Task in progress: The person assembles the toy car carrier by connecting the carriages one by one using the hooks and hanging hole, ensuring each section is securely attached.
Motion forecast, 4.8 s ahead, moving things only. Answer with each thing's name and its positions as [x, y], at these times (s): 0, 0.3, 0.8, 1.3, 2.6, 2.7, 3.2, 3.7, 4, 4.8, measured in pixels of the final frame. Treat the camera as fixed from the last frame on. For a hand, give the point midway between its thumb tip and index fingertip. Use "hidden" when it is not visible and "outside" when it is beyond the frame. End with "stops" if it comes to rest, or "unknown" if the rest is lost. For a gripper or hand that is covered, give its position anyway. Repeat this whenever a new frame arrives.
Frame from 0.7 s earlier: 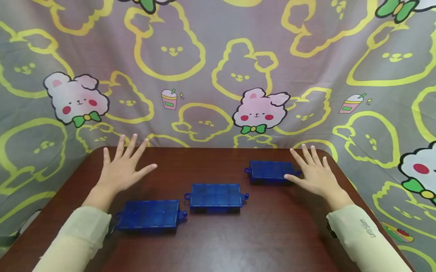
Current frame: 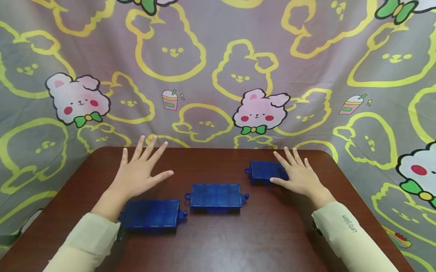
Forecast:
translucent blue toy carriage: [272, 172] [272, 172] [272, 172] [273, 172] [281, 176] [283, 177] [285, 181] [284, 187] [281, 190] [276, 195]
left hand: [169, 157] [183, 165] [204, 181] [212, 193] [212, 198] [212, 198] unknown
right hand: [273, 166] [267, 169] [260, 174] [260, 174] [268, 180] [269, 181] [272, 186] [270, 191] [267, 195] [262, 199]

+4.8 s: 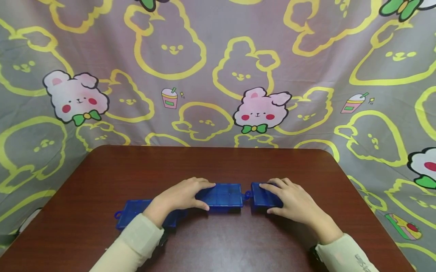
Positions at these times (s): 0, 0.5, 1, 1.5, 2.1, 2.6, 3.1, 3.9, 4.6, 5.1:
translucent blue toy carriage: [149, 215] [149, 215] [149, 215] [149, 215] [149, 215] [150, 213] [148, 213] [145, 205] [151, 200] [155, 196]
right hand: [263, 199] [263, 200] [265, 200] [258, 197] [226, 192] [209, 197] [210, 200] stops

